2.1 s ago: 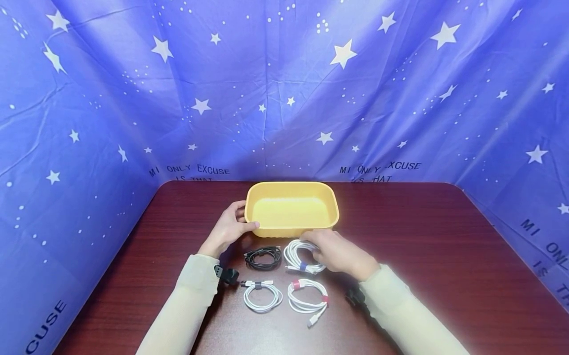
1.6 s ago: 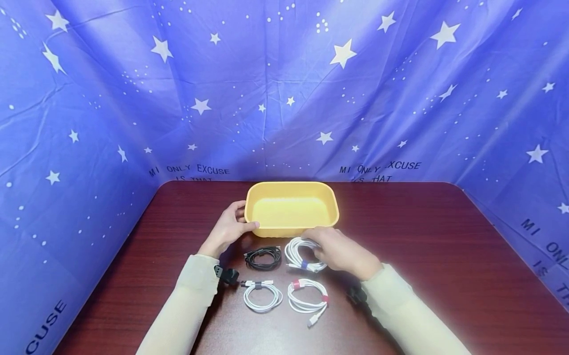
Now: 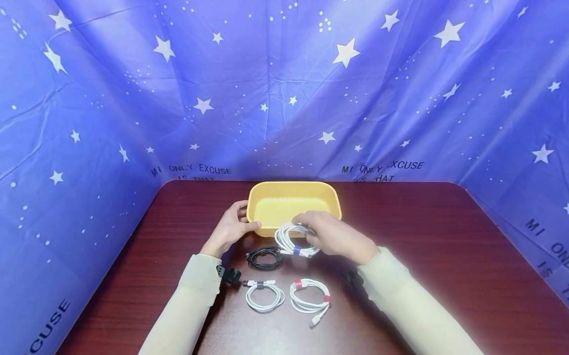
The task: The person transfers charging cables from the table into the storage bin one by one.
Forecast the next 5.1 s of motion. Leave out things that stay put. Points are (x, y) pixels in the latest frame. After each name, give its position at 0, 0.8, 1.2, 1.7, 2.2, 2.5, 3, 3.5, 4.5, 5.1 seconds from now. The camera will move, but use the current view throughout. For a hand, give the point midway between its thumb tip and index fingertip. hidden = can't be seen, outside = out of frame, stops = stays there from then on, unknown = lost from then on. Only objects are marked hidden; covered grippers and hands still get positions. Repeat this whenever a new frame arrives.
white coiled cable with blue strap: (297, 240) (288, 219) (285, 212) (280, 208) (278, 210) (276, 213) (273, 216) (272, 219) (275, 222) (276, 222)
right hand: (307, 230) (297, 209) (294, 203) (288, 199) (286, 200) (284, 205) (281, 210) (280, 212) stops

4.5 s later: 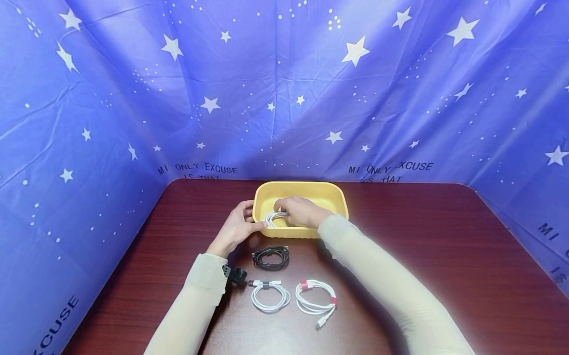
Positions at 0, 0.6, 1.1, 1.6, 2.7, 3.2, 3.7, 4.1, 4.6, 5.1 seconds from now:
right hand: (287, 215) (287, 216) (287, 216) (287, 215) (292, 213) (298, 209) (309, 204) (314, 205) (319, 210) (321, 218)

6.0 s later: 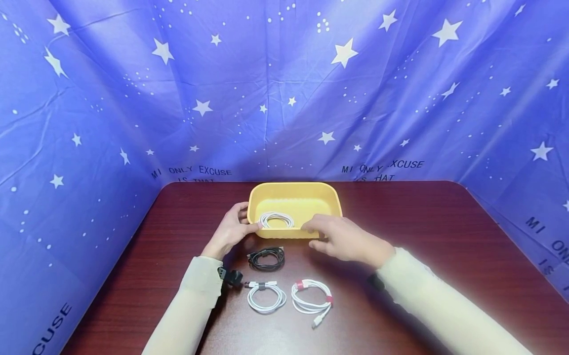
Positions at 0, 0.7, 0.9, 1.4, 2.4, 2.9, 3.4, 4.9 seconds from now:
white coiled cable with red straps: (311, 298) (311, 298) (311, 298) (311, 298) (311, 297) (312, 297) (312, 295) (314, 286)
right hand: (314, 238) (313, 255) (314, 259) (313, 272) (314, 288) (317, 287) (317, 285) (320, 275)

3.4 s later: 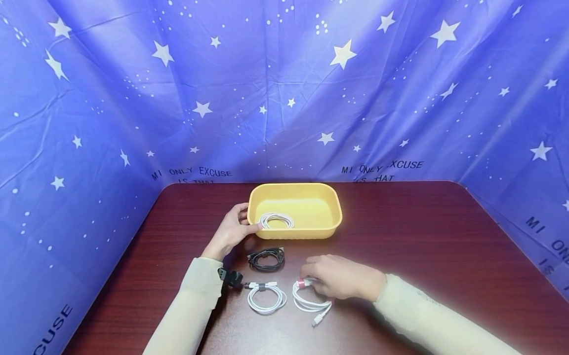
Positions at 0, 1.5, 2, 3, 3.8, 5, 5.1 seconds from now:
white coiled cable with red straps: (312, 296) (314, 286) (314, 276) (316, 250) (314, 231) (312, 213) (312, 212)
right hand: (316, 285) (319, 275) (318, 265) (321, 240) (320, 221) (318, 204) (318, 203)

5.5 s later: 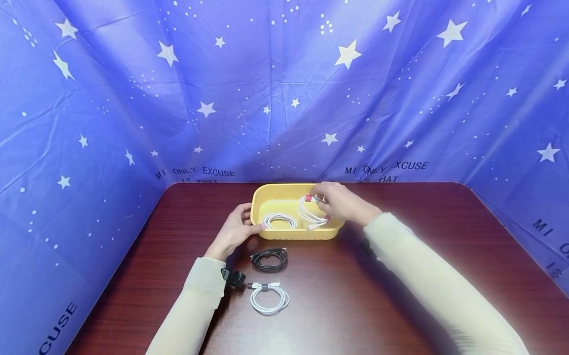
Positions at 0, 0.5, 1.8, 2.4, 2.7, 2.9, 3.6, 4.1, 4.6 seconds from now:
white coiled cable with red straps: (314, 210) (313, 212) (313, 220) stops
right hand: (321, 200) (321, 202) (319, 214) (318, 217) (317, 219) (317, 219) (316, 218) (317, 218) (317, 211)

